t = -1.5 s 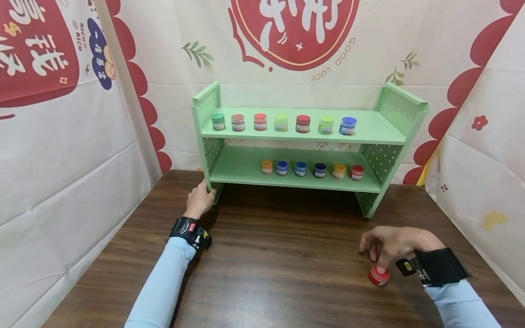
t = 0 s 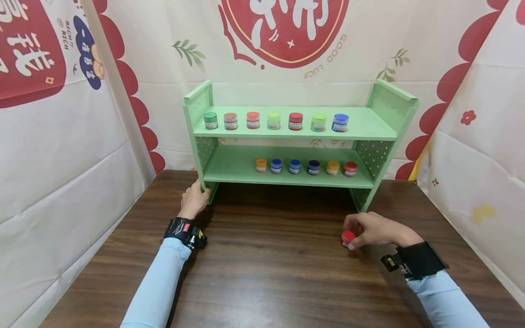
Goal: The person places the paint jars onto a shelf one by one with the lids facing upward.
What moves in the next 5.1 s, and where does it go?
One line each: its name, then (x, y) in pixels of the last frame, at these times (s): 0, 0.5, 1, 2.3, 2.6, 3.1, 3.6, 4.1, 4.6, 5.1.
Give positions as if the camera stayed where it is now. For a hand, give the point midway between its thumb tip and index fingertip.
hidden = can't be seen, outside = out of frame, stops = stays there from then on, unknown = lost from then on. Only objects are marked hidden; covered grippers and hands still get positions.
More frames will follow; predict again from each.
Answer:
small paint jar with red lid: (348, 239) (348, 239) (346, 237) (312, 227) (278, 205) (250, 171) (244, 164) stops
right hand: (355, 240) (355, 239) (354, 235) (320, 224) (287, 204) (258, 170) (252, 165) (251, 165) (258, 158) (297, 199)

